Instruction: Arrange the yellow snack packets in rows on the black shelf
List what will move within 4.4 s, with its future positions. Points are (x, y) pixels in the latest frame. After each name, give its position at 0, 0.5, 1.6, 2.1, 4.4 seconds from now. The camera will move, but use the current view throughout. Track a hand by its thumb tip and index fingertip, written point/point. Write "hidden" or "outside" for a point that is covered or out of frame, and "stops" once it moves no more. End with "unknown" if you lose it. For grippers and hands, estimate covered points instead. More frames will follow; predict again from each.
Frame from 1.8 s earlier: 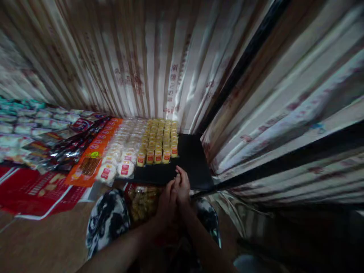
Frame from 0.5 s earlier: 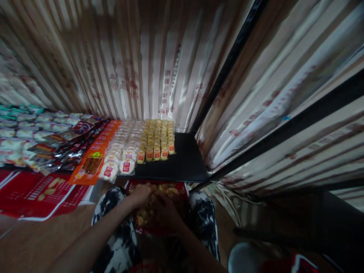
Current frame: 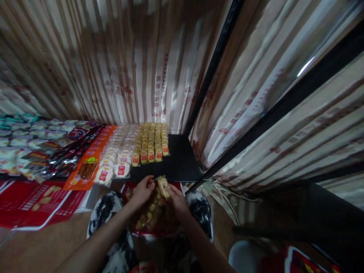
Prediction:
yellow snack packet with red label: (164, 187) (168, 187) (170, 161) (166, 154) (166, 153)
left hand: (153, 183)/(154, 177) (165, 182)/(166, 178) (164, 170)/(164, 167) (166, 168)/(167, 163) (156, 207)/(156, 210)

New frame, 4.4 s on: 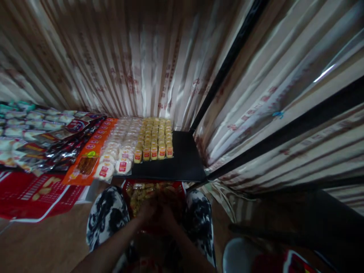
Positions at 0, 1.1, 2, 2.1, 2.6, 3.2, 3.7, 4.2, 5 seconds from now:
yellow snack packet with red label: hidden (168, 184) (174, 164) (174, 159) (171, 154) stops
left hand: (157, 204)/(157, 208) (165, 189)/(166, 187) (169, 172)/(173, 161) (168, 175)/(174, 165) (166, 174)/(171, 163) (166, 170)/(170, 159) (159, 170)/(163, 160) (158, 168)/(164, 158) (161, 168)/(169, 160)
right hand: (155, 210)/(151, 205) (169, 190)/(165, 184) (176, 167)/(175, 161) (176, 162)/(175, 157) (173, 157)/(173, 152) (172, 157)/(172, 152) (172, 157)/(172, 152) (170, 155)/(172, 151) (180, 150)/(177, 147)

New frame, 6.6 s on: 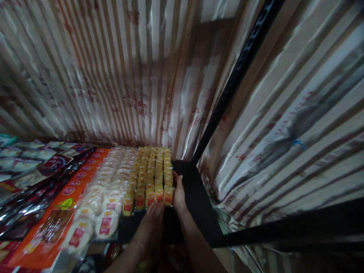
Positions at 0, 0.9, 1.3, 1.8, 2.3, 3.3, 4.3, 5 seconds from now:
left hand: (157, 224)/(166, 206) (157, 224)/(166, 206) (157, 224)/(166, 207) (160, 223)/(167, 208) (157, 223)/(166, 208) (161, 221)/(164, 210) (128, 228)/(135, 212) (130, 220)/(133, 200)
right hand: (181, 175)/(173, 171) (181, 164)/(172, 163) (181, 161)/(171, 160) (177, 160)/(169, 160) (177, 156)/(168, 156) (171, 211)/(170, 204) (168, 197)/(171, 194) (168, 199)/(172, 197)

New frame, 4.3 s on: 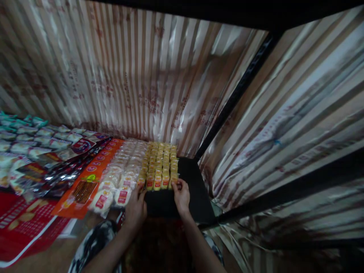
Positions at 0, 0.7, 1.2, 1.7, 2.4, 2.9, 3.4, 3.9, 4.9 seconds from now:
left hand: (141, 201)/(147, 191) (142, 196)/(145, 182) (142, 199)/(146, 183) (143, 196)/(144, 183) (143, 197)/(148, 186) (144, 195)/(149, 184) (157, 202)/(164, 190) (159, 197)/(162, 185) (169, 204)/(174, 197)
right hand: (174, 182)/(176, 182) (174, 184)/(176, 184) (173, 188)/(172, 186) (148, 197)/(146, 182) (157, 200)/(153, 185) (159, 197)/(154, 183) (167, 196)/(163, 183) (167, 195)/(161, 182) (180, 194)/(174, 190)

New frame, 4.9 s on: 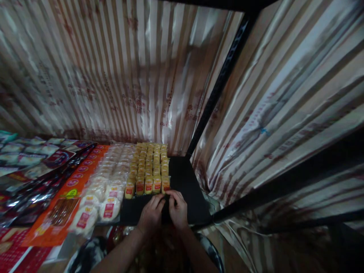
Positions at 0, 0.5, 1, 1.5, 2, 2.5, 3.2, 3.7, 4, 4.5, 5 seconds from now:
yellow snack packet with red label: hidden hidden hidden hidden hidden hidden (151, 248) (148, 232) (142, 208) (139, 193) (138, 190)
left hand: (161, 210)/(166, 201) (161, 208)/(169, 194) (159, 210)/(168, 195) (166, 225)/(169, 216) (126, 261)/(130, 255) (126, 257)/(133, 250) (148, 240)/(151, 225) (144, 242)/(148, 234) (135, 219)/(138, 207) (131, 215)/(137, 200) (132, 213)/(138, 197)
right hand: (172, 197)/(166, 194) (176, 175)/(168, 171) (173, 168)/(166, 165) (178, 211)/(175, 202) (145, 260)/(139, 256) (142, 269)/(134, 264) (153, 258)/(152, 250) (149, 244)/(149, 234) (144, 216)/(145, 208) (141, 200)/(143, 194) (143, 201)/(141, 198)

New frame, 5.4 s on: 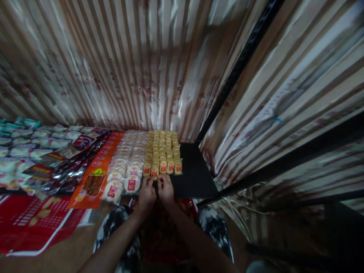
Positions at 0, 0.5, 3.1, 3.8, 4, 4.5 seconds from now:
yellow snack packet with red label: hidden hidden (168, 209) (166, 177) (165, 174) (164, 174)
left hand: (151, 187)/(154, 177) (150, 190)/(155, 179) (163, 209)/(164, 200) (163, 191)/(166, 181) (162, 191)/(167, 183) (156, 190)/(160, 180)
right hand: (160, 181)/(157, 179) (161, 182)/(156, 178) (174, 212)/(174, 203) (169, 179)/(168, 174) stops

